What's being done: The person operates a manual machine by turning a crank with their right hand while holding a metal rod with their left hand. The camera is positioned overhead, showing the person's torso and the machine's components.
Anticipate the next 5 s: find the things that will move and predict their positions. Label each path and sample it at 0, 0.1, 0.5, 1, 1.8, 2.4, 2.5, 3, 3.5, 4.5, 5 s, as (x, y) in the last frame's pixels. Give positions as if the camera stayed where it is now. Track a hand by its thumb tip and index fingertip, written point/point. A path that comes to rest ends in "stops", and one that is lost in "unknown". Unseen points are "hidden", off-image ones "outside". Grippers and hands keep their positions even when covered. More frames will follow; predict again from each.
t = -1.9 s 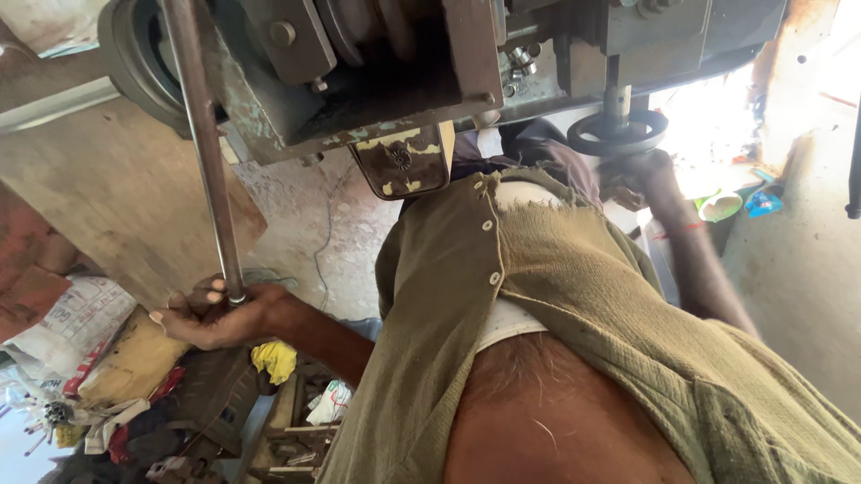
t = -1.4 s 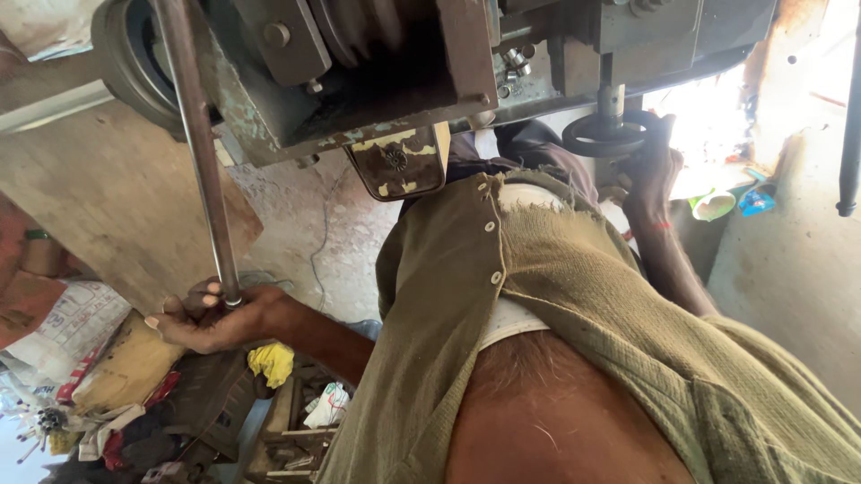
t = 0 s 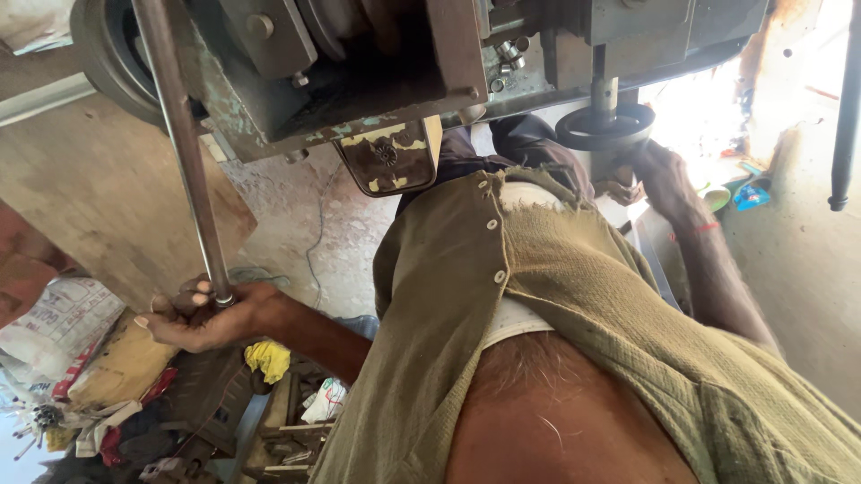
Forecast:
left hand: (147, 329)/(157, 301) (147, 328)/(160, 302) (153, 334)/(163, 305) (144, 330)/(160, 301) (149, 332)/(159, 300) (146, 327)/(154, 301) (150, 327)/(151, 300) (159, 331)/(181, 302) (154, 329)/(156, 301) stops
right hand: (636, 151)/(622, 155) (585, 172)/(575, 171) (576, 135)/(581, 116) (571, 156)/(574, 152) (692, 100)/(633, 125) (559, 147)/(560, 155) (579, 125)/(577, 127) (600, 131)/(597, 128) (627, 126)/(621, 120) (698, 100)/(633, 124) (558, 139)/(553, 143)

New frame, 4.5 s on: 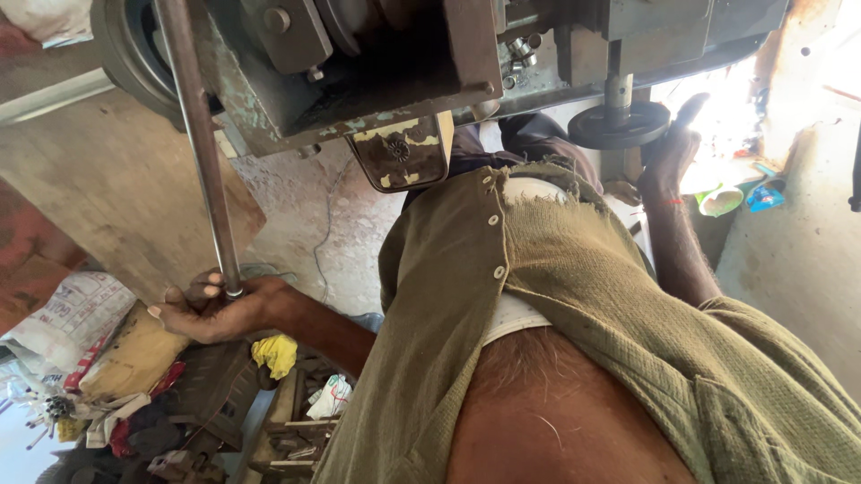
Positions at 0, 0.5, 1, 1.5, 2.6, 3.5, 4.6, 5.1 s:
left hand: (160, 318)/(169, 291) (166, 319)/(164, 293) (177, 297)/(173, 293) (159, 320)/(174, 293) stops
right hand: (710, 101)/(643, 125) (566, 140)/(562, 144) (584, 131)/(578, 124) (629, 141)/(626, 132) (708, 100)/(644, 125) (598, 173)/(585, 178) (677, 116)/(635, 133) (706, 101)/(642, 116)

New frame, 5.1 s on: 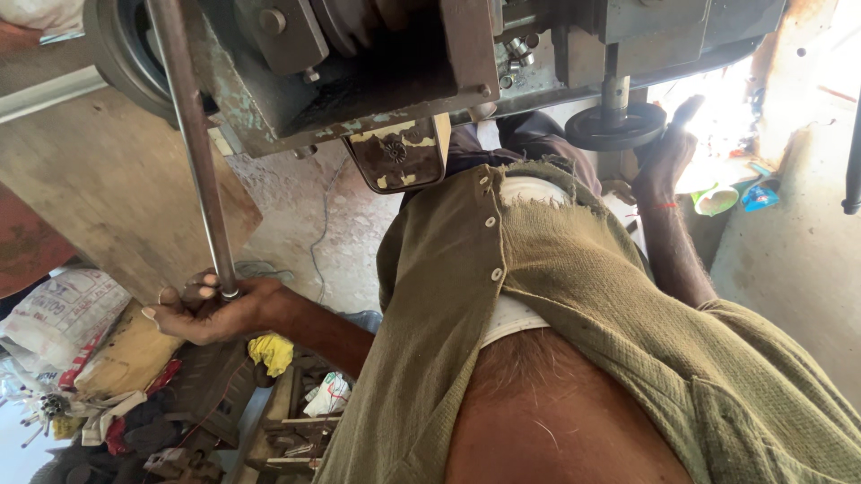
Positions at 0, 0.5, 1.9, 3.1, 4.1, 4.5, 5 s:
right hand: (703, 103)/(640, 117) (649, 124)/(625, 146) (586, 134)/(581, 137) (697, 97)/(639, 128) (601, 126)/(596, 128) (642, 137)/(631, 132) (697, 108)/(637, 120)

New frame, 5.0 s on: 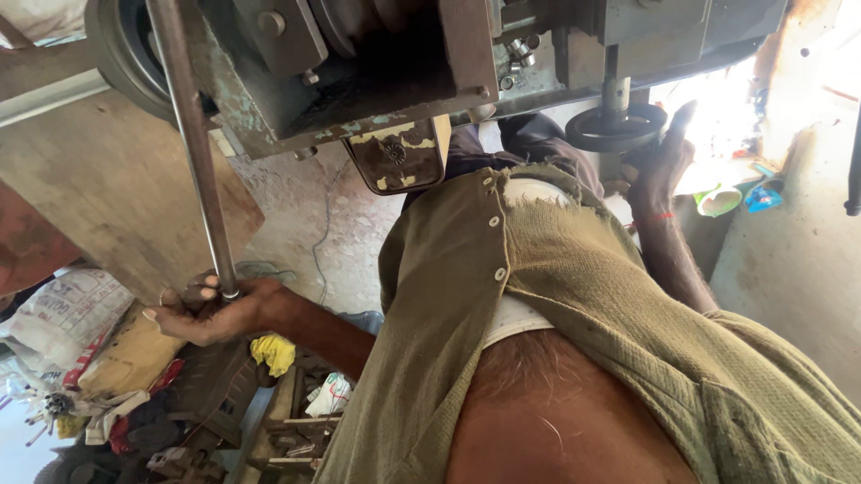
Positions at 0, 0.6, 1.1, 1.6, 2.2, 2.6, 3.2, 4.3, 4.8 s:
right hand: (698, 108)/(637, 120) (705, 95)/(641, 122) (570, 146)/(564, 147) (582, 137)/(576, 136) (640, 125)/(635, 120) (688, 112)/(634, 126) (709, 99)/(646, 128) (589, 129)/(585, 137) (630, 148)/(618, 149)

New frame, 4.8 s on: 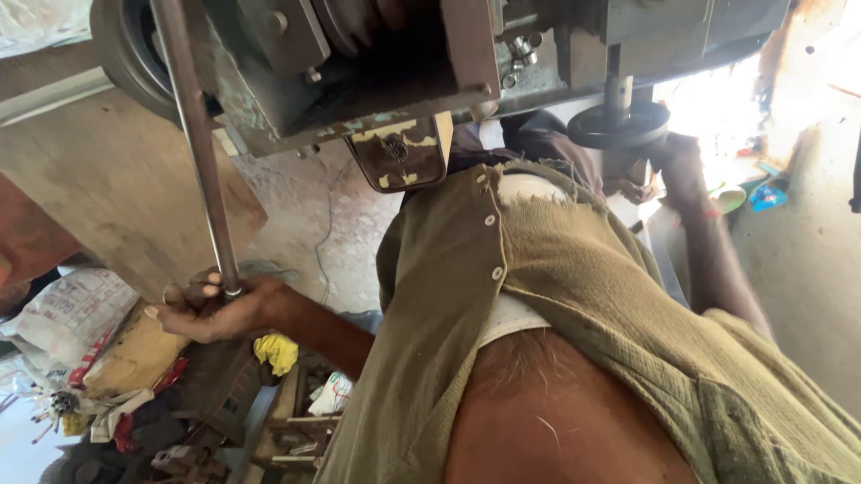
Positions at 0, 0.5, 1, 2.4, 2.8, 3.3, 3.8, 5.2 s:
left hand: (156, 318)/(170, 293) (157, 317)/(167, 288) (161, 319)/(167, 288) (161, 322)/(175, 293) (159, 319)/(171, 293) (173, 325)/(170, 287) (158, 322)/(165, 287) (163, 315)/(157, 293)
right hand: (631, 148)/(619, 148) (695, 103)/(641, 110) (709, 100)/(644, 120) (590, 151)/(589, 122) (608, 126)/(605, 118) (705, 111)/(648, 112) (711, 100)/(643, 123) (574, 146)/(581, 124)

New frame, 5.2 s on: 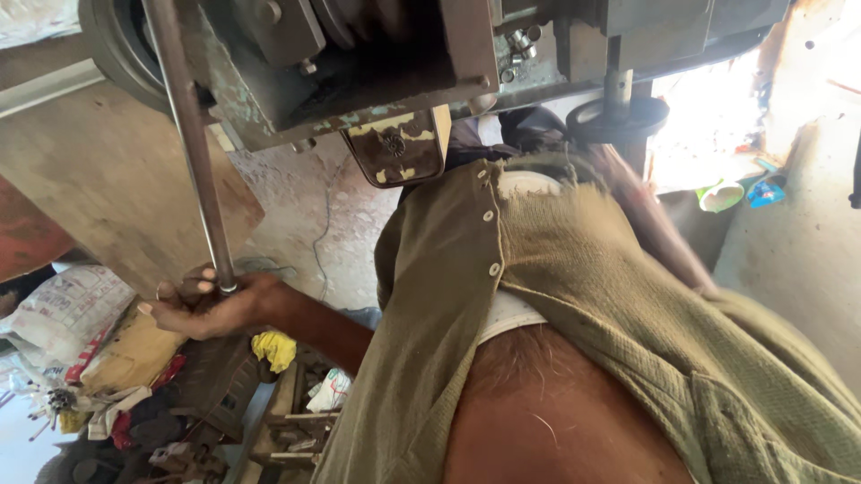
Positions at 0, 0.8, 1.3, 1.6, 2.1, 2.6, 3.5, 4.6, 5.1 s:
right hand: (573, 148)/(580, 125) (707, 109)/(642, 116) (713, 97)/(640, 107) (663, 119)/(634, 124) (633, 153)/(617, 158) (564, 147)/(570, 136) (709, 101)/(646, 116) (624, 165)/(609, 167) (579, 144)/(577, 141)

